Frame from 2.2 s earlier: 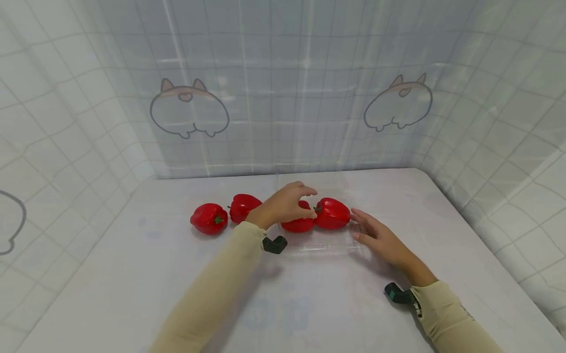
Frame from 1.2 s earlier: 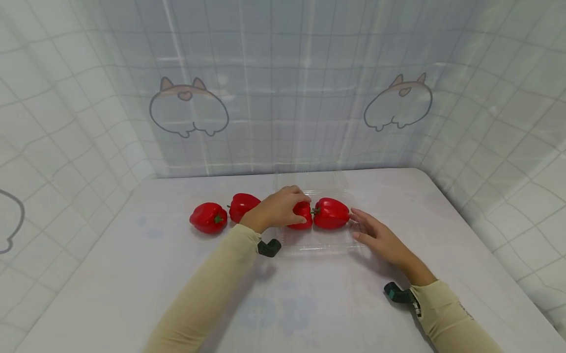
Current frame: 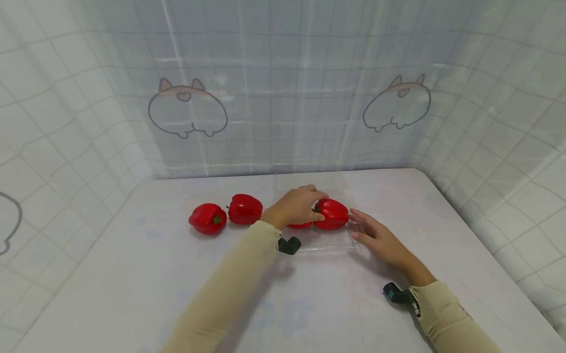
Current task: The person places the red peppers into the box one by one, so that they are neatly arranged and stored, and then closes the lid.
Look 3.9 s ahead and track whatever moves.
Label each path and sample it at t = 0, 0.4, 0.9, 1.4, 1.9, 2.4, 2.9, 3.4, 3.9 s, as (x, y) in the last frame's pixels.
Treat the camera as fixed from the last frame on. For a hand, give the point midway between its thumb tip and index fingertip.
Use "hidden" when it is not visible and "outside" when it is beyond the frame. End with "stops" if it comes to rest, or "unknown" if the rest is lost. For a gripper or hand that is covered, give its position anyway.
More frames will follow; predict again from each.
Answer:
left hand: (319, 209) (319, 209) (317, 209) (305, 206) (280, 206) (253, 210) (223, 201) (205, 203) (199, 208)

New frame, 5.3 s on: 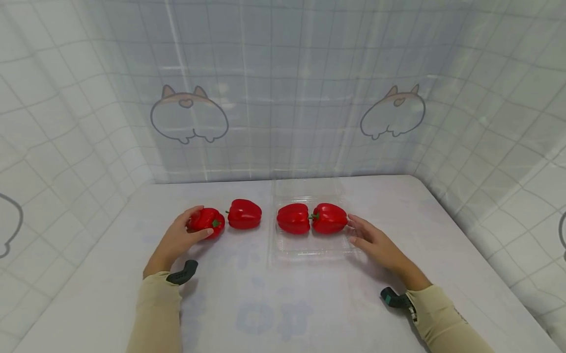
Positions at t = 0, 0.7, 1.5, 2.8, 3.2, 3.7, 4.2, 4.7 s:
red bell pepper: (205, 224) (201, 219) (200, 217) (202, 212) (218, 210) (245, 212) (259, 215) (266, 214)
left hand: (198, 220) (191, 213) (189, 213) (194, 207) (213, 205) (242, 210) (258, 213) (266, 212)

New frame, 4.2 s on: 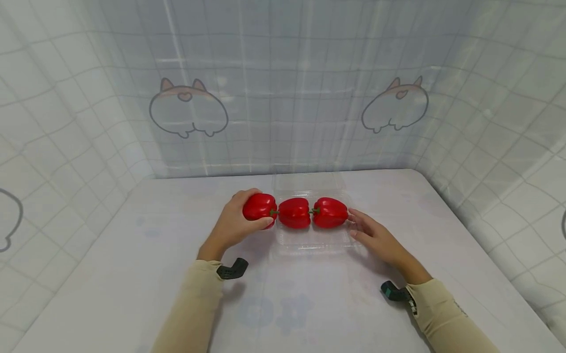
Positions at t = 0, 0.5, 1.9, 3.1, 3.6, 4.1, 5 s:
red bell pepper: (259, 210) (266, 209) (293, 212) (296, 224) (296, 226) stops
left hand: (258, 208) (266, 207) (290, 213) (295, 222) (296, 226) (292, 226) (294, 233)

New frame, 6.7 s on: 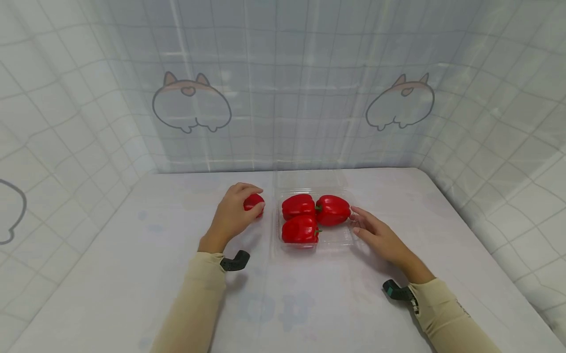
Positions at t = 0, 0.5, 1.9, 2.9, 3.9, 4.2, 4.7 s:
red bell pepper: (250, 205) (250, 205) (247, 204) (256, 198) (273, 197) (277, 198) (283, 201)
left hand: (254, 199) (241, 198) (240, 203) (247, 193) (265, 191) (270, 192) (275, 193)

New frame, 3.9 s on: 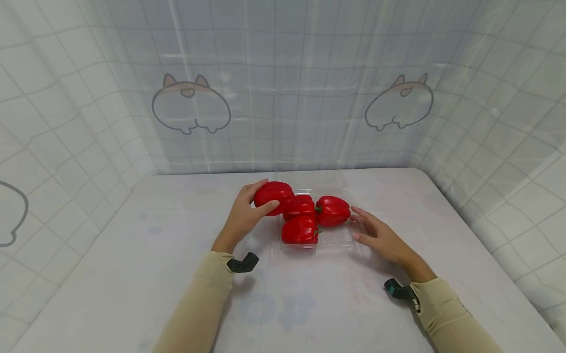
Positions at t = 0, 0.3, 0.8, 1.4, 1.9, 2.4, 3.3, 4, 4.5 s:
red bell pepper: (273, 198) (277, 199) (283, 201) (292, 204) (303, 205) (315, 202) (326, 205) (335, 210) (336, 212)
left hand: (265, 192) (269, 193) (275, 194) (285, 198) (298, 201) (309, 199) (318, 201) (332, 207) (333, 210)

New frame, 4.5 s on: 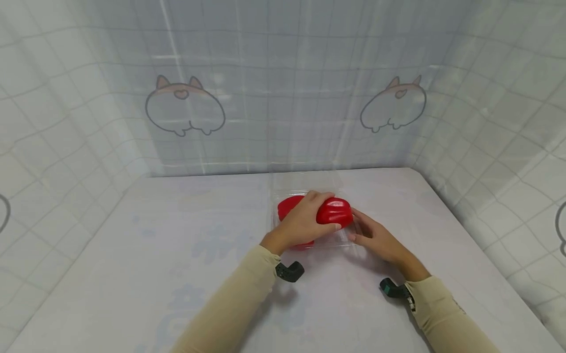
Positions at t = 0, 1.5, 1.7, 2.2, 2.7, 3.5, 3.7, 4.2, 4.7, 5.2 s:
red bell pepper: (333, 215) (332, 227) stops
left hand: (331, 213) (327, 226) (326, 227) (323, 229) stops

